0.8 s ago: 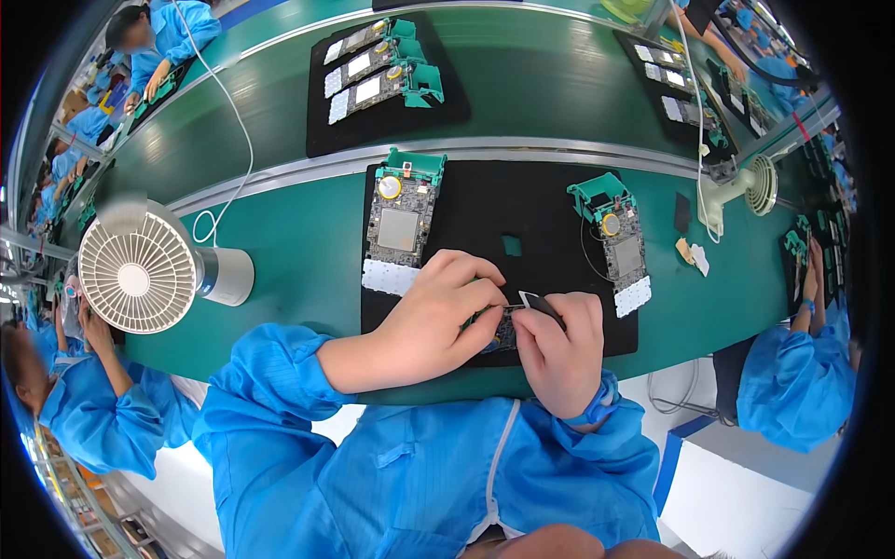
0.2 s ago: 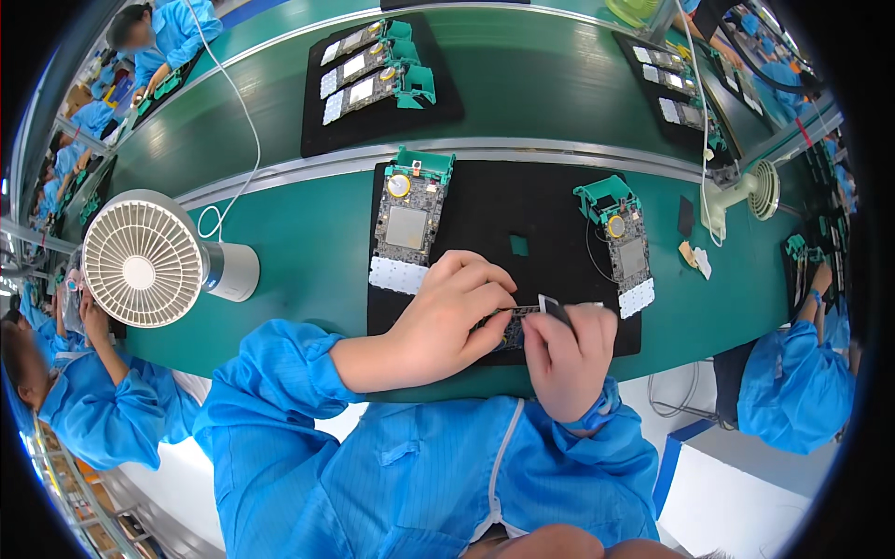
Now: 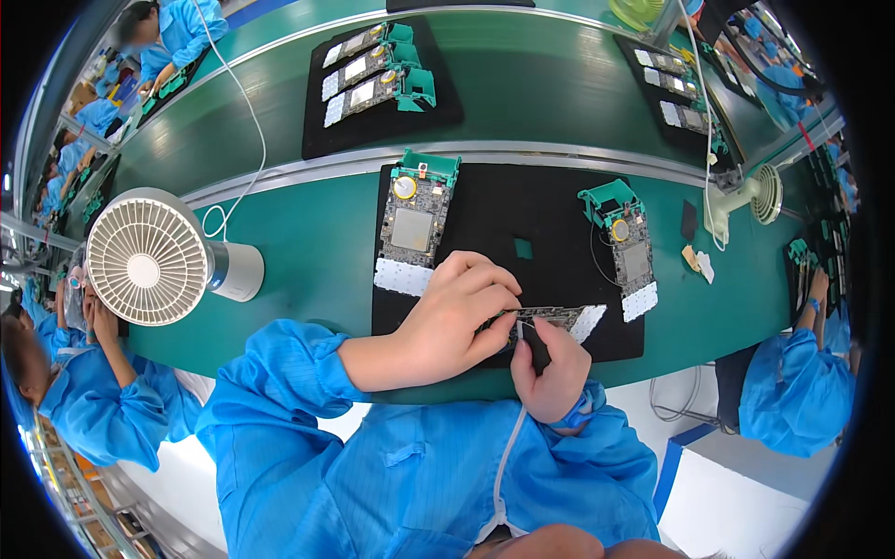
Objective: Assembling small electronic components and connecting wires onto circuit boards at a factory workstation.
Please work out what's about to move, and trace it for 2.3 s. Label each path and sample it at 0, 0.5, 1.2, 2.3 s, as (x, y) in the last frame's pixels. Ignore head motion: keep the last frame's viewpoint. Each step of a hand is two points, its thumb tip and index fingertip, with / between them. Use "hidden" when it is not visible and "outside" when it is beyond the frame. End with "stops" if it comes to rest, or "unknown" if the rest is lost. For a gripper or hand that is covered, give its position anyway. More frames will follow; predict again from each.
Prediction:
circuit board with green housing and white keypad: (529, 320) (526, 318) (527, 322) (526, 236)
left hand: (506, 323)/(510, 312) (500, 319)/(508, 310) (502, 323)/(514, 313) (525, 333)/(537, 316)
right hand: (519, 339)/(529, 316) (514, 337)/(520, 322) (519, 336)/(521, 329) (571, 233)/(562, 226)

